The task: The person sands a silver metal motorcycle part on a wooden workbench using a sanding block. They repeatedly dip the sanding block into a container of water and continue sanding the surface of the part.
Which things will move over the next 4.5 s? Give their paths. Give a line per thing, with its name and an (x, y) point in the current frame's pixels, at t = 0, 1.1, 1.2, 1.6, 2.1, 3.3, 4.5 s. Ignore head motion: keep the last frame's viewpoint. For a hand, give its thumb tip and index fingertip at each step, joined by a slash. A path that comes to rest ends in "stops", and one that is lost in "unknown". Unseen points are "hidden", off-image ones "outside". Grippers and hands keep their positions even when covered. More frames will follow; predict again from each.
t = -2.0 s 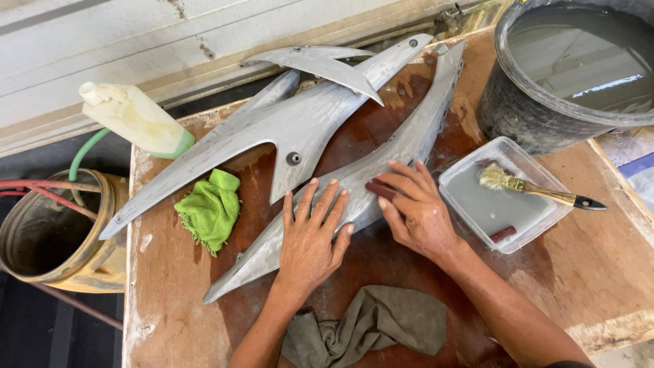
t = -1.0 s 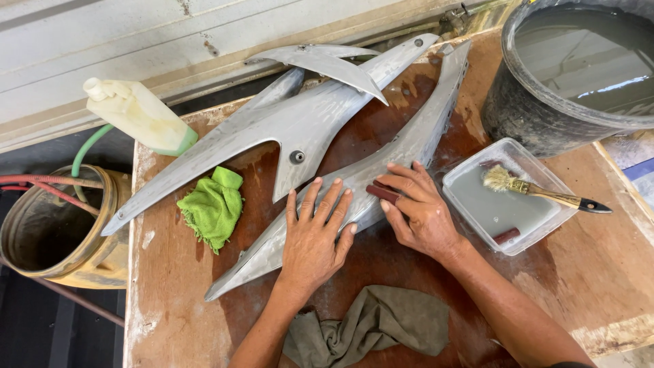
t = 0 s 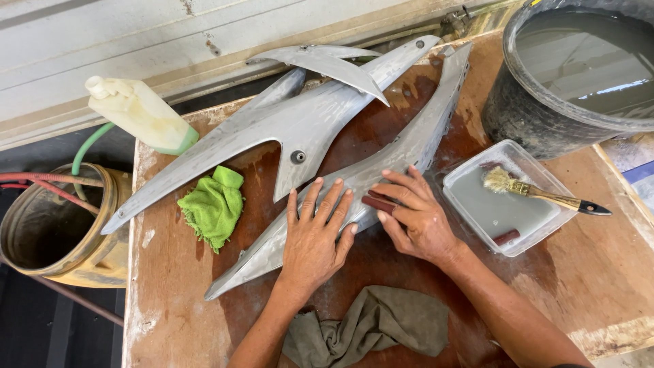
dark red sanding block: (380, 202) (381, 178) (382, 176) (371, 183) (377, 173) (390, 179) (399, 187)
right hand: (376, 211)/(378, 214) (378, 186)/(385, 193) (378, 186)/(383, 192) (369, 194)/(377, 203) (375, 183)/(381, 195) (387, 187)/(391, 193) (395, 196)/(390, 189)

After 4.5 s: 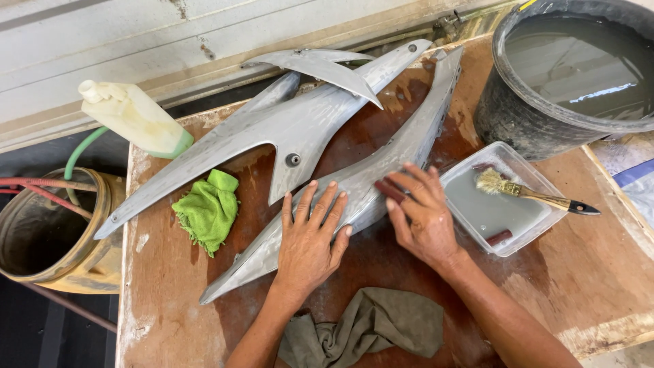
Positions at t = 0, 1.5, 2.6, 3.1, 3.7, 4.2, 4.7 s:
dark red sanding block: (391, 190) (387, 197) (377, 205) (380, 204) (394, 189) (381, 198) (365, 213)
left hand: (348, 228)/(345, 195) (348, 227)/(345, 195) (322, 223)/(335, 194) (341, 225)/(341, 194) (351, 232)/(353, 200) (350, 232)/(352, 200) (325, 218)/(323, 188)
right hand: (388, 199)/(383, 192) (382, 206)/(377, 193) (373, 217)/(369, 200) (373, 216)/(370, 202) (388, 197)/(390, 196) (379, 206)/(376, 199) (361, 221)/(359, 215)

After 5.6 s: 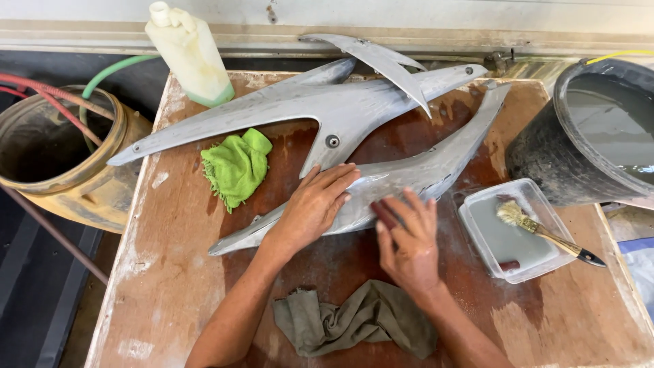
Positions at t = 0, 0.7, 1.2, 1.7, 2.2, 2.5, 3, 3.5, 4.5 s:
dark red sanding block: (384, 213) (395, 196) (405, 181) (398, 183) (393, 183) (406, 178) (403, 182) (402, 189) (417, 197)
left hand: (347, 196)/(360, 173) (333, 191)/(359, 169) (333, 190)/(354, 168) (335, 191)/(355, 169) (335, 190)/(355, 169) (335, 190)/(355, 169) (335, 190)/(355, 169) (336, 192)/(356, 169) (378, 223)/(385, 192)
right hand: (379, 220)/(379, 220) (390, 203)/(395, 212) (401, 190)/(405, 201) (394, 192)/(397, 201) (389, 191)/(392, 200) (404, 185)/(406, 195) (403, 189)/(404, 200) (400, 196)/(403, 209) (413, 204)/(412, 203)

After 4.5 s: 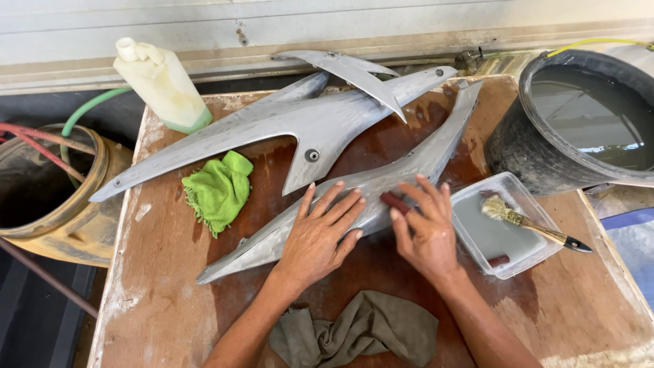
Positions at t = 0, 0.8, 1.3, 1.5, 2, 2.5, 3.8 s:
dark red sanding block: (396, 202) (388, 211) (378, 216) (395, 205) (379, 216) (358, 227) (364, 223)
left hand: (359, 232)/(364, 201) (359, 231)/(369, 204) (355, 228)/(363, 203) (354, 228)/(362, 202) (324, 218)/(349, 192) (310, 211)/(346, 192) (323, 213)/(349, 192)
right hand: (394, 209)/(392, 209) (384, 218)/(381, 215) (375, 225)/(373, 224) (392, 211)/(392, 211) (377, 224)/(376, 222) (357, 235)/(353, 225) (359, 231)/(357, 230)

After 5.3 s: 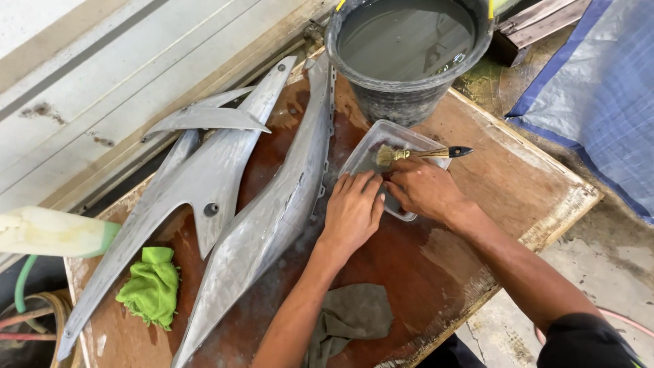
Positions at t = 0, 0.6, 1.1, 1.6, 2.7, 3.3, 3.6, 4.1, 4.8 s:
dark red sanding block: hidden hidden (274, 232) (234, 282) (231, 298) (231, 295) (228, 307) (226, 292) (224, 284)
left hand: (382, 193)/(381, 175) (375, 196)/(372, 190) (236, 299)/(230, 280) (193, 311)/(195, 294) (158, 334)/(190, 299) (150, 330)/(187, 302) (156, 327)/(192, 300) stops
right hand: (389, 186)/(401, 191) (395, 195)/(401, 193) (279, 240)/(275, 236) (236, 295)/(239, 285) (235, 311)/(241, 301) (234, 308)/(242, 300) (230, 317)/(238, 309) (227, 303)/(240, 295) (228, 293)/(220, 283)

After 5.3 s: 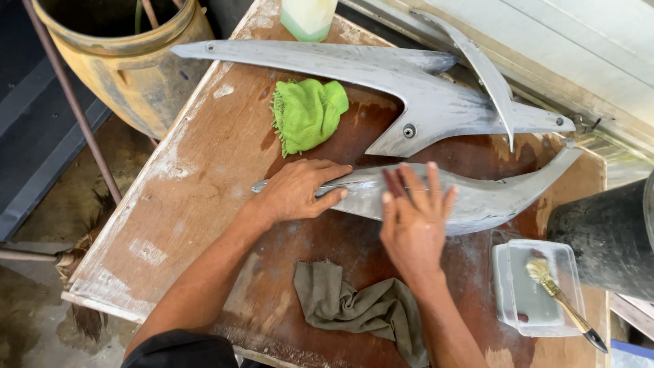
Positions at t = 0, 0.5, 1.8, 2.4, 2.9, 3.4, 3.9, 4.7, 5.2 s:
dark red sanding block: (394, 184) (375, 182) (425, 182) (423, 178) (439, 184) (426, 185) (365, 187) (392, 192) (399, 191)
right hand: (384, 190)/(386, 197) (366, 191)/(369, 194) (416, 190)/(415, 197) (415, 184)/(415, 193) (428, 194)/(430, 202) (417, 195)/(414, 203) (362, 204)/(363, 183) (386, 205)/(384, 196) (393, 202)/(389, 207)

